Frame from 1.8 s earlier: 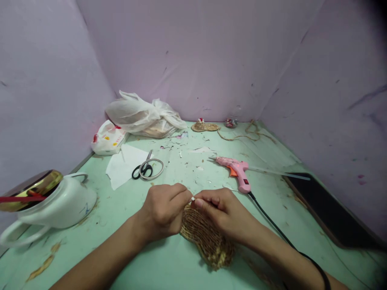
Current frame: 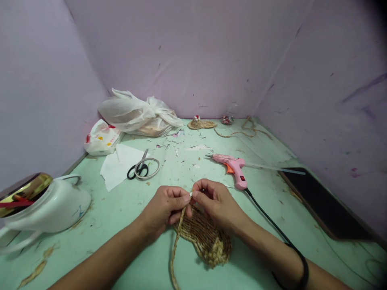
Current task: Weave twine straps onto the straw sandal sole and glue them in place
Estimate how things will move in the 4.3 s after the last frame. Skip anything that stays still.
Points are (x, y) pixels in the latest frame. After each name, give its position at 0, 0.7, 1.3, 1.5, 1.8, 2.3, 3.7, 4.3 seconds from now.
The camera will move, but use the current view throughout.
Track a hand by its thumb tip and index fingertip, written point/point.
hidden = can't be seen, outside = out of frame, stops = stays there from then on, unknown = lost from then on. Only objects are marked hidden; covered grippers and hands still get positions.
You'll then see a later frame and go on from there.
left hand: (192, 197)/(191, 211) (190, 197)/(190, 208) (192, 200)/(189, 202) (192, 201)/(189, 203) (192, 200)/(189, 202) (192, 198)/(190, 203) (188, 201)/(194, 206) (187, 201)/(193, 205)
right hand: (192, 194)/(194, 199) (193, 194)/(190, 196) (192, 198)/(186, 200) (193, 198)/(186, 201) (193, 198)/(186, 201) (194, 198)/(189, 204) (194, 202)/(187, 209) (193, 202)/(188, 210)

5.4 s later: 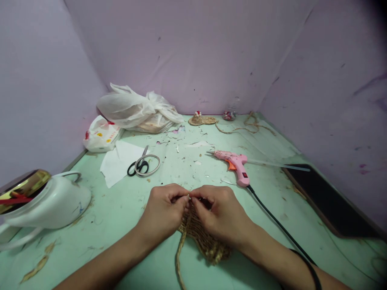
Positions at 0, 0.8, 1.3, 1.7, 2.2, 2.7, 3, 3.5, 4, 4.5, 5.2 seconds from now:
braided twine strap: (182, 241) (180, 243) (182, 241) (183, 241) (182, 241) (178, 242) (178, 242) (179, 241) (178, 243) stops
left hand: (188, 198)/(195, 202) (187, 199)/(194, 207) (189, 197)/(192, 202) (190, 196)/(192, 200) (192, 197)/(189, 194) (192, 197)/(191, 197) (192, 197)/(191, 195) (187, 196)/(188, 195) (188, 199)/(190, 208) stops
right hand: (196, 201)/(190, 211) (195, 200)/(188, 205) (193, 196)/(188, 203) (194, 198)/(191, 202) (193, 199)/(190, 203) (195, 198)/(193, 202) (195, 198)/(191, 201) (196, 197)/(193, 199) (194, 199)/(190, 204) (193, 203)/(189, 208) (194, 203)/(190, 211)

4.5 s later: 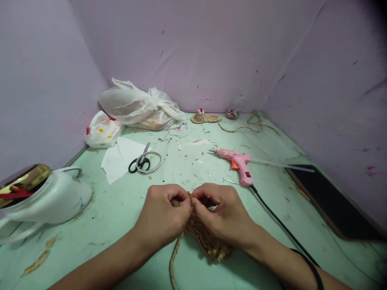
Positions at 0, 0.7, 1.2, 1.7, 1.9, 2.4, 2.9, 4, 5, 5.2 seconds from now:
braided twine strap: (177, 244) (178, 242) (176, 241) (184, 234) (186, 232) (183, 237) (183, 239) (188, 240) (204, 240) (204, 241)
left hand: (187, 203)/(190, 211) (187, 203)/(190, 209) (184, 203)/(189, 205) (188, 197)/(189, 199) (193, 196)/(191, 199) (194, 204)/(191, 209) (189, 194)/(188, 199) (193, 204)/(192, 209) (197, 197)/(194, 204) (200, 202)/(197, 207)
right hand: (196, 201)/(192, 206) (197, 202)/(193, 210) (200, 201)/(198, 206) (196, 195)/(192, 193) (200, 193)/(196, 198) (203, 197)/(201, 204) (200, 203)/(196, 208) (207, 184)/(203, 187) (197, 178)/(197, 192) (201, 175)/(203, 190)

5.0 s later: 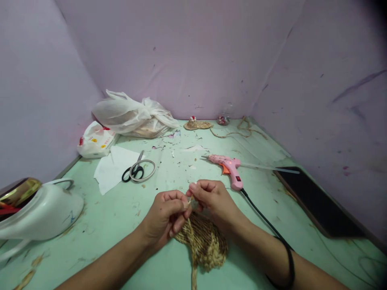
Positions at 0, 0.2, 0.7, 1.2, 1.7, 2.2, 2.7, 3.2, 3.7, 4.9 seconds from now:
braided twine strap: (194, 247) (194, 248) (192, 247) (189, 239) (197, 245) (201, 245) (203, 254) (199, 247) (198, 246) (193, 232)
left hand: (188, 204)/(185, 211) (190, 209)/(188, 214) (180, 195)/(177, 201) (181, 201)/(180, 205) (177, 198)/(174, 205) (177, 204)/(176, 208) (171, 201)/(174, 205) (178, 194)/(175, 205) (169, 181)/(160, 202) (164, 173)/(160, 180)
right hand: (187, 185)/(188, 198) (191, 182)/(194, 197) (195, 179)/(194, 181) (176, 210)/(179, 206) (185, 198)/(184, 205) (188, 208)/(194, 207) (189, 218)/(194, 218) (180, 199)/(186, 214) (180, 199)/(178, 216) (184, 198)/(181, 195)

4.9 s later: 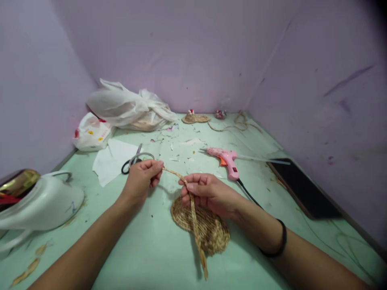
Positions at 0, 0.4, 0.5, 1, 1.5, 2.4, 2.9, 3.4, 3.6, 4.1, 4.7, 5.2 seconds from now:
woven straw sandal sole: (201, 222) (201, 222) (201, 222) (201, 222) (201, 222) (183, 206) (177, 220) (179, 231) (180, 206) (183, 188) stops
braided twine strap: (193, 214) (190, 210) (189, 206) (178, 191) (170, 216) (124, 229) (172, 187) (166, 197) (118, 230) (175, 184) (162, 213) (162, 215)
left hand: (164, 162)/(161, 169) (159, 158)/(158, 163) (156, 156)/(155, 160) (141, 147)/(137, 158) (148, 154)/(151, 160) (169, 170)/(167, 185) (170, 190)/(170, 201) (168, 211)/(162, 214) (170, 189)/(167, 188) (174, 185)/(174, 200) (179, 188)/(182, 200) (180, 187)/(183, 200)
right hand: (185, 184)/(181, 182) (183, 188)/(175, 190) (183, 189)/(175, 190) (181, 200)/(176, 205) (174, 238)/(165, 245) (210, 212)/(209, 205) (190, 206)/(192, 207) (188, 213)/(190, 214) (187, 194)/(188, 201) (190, 181)/(182, 181) (188, 185)/(184, 184) (188, 187)/(190, 183)

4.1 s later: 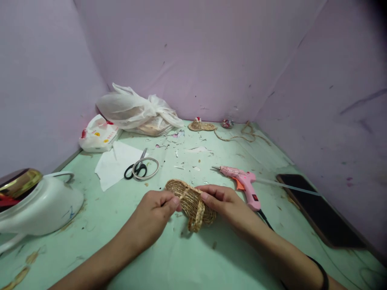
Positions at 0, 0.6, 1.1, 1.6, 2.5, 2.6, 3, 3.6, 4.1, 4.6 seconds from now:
braided twine strap: (181, 197) (166, 230) (166, 233) (167, 242) (164, 240) (164, 241) (162, 241) (159, 239) (160, 249) (207, 234)
left hand: (181, 199)/(179, 216) (186, 202)/(188, 217) (187, 201)/(189, 216) (189, 200)/(191, 213) (171, 189)/(172, 182) (171, 192)/(173, 185) (173, 192)/(168, 197) (175, 197)/(170, 200) (184, 210)/(184, 210) (177, 196)/(180, 189)
right hand: (197, 195)/(189, 194) (196, 200)/(191, 198) (196, 203)/(198, 198) (194, 206)/(195, 200) (198, 197)/(190, 191) (197, 199)/(189, 193) (206, 183)/(192, 189) (200, 196)/(194, 184) (197, 192)/(194, 185) (197, 198)/(192, 189)

